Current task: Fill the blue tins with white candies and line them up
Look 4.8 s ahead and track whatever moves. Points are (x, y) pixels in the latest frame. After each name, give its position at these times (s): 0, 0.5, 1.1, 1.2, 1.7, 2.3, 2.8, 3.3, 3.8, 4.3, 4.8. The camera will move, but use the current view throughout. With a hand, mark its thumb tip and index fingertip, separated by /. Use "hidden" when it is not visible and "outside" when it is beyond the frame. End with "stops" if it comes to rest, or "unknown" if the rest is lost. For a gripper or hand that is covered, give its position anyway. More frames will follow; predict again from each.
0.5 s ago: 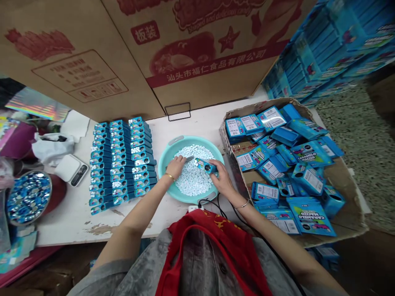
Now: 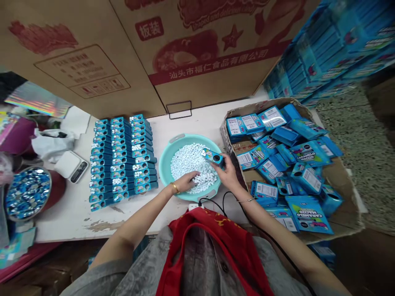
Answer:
metal scoop: (195, 178) (196, 165) (188, 157) (196, 165) (193, 177) (200, 163) (201, 170) (148, 200) (148, 187) (189, 158) (200, 179)
blue candy tin: (213, 157) (205, 166) (208, 159) (210, 158) (211, 157) (205, 167) (202, 177) (148, 212) (146, 195) stops
blue candy tin: (265, 192) (265, 192) (265, 192) (265, 192) (265, 192) (265, 192) (265, 192) (261, 194) (275, 169) (236, 214) (234, 192)
left hand: (196, 184)/(201, 176) (183, 170)/(193, 165) (180, 162)/(186, 159) (188, 167)/(193, 164) (192, 183)/(197, 176) (187, 170)/(197, 163) (192, 180)/(195, 168) (146, 213)/(144, 209) (152, 198)/(148, 191) (183, 164)/(188, 162) (196, 184)/(203, 178)
right hand: (213, 165)/(217, 157) (210, 171)/(204, 162) (211, 167)/(210, 158) (211, 165)/(212, 157) (211, 163)/(214, 156) (208, 172)/(203, 163) (198, 178)/(197, 169) (259, 191)/(261, 184) (284, 168)/(278, 160) (266, 200)/(238, 201) (237, 193)/(230, 186)

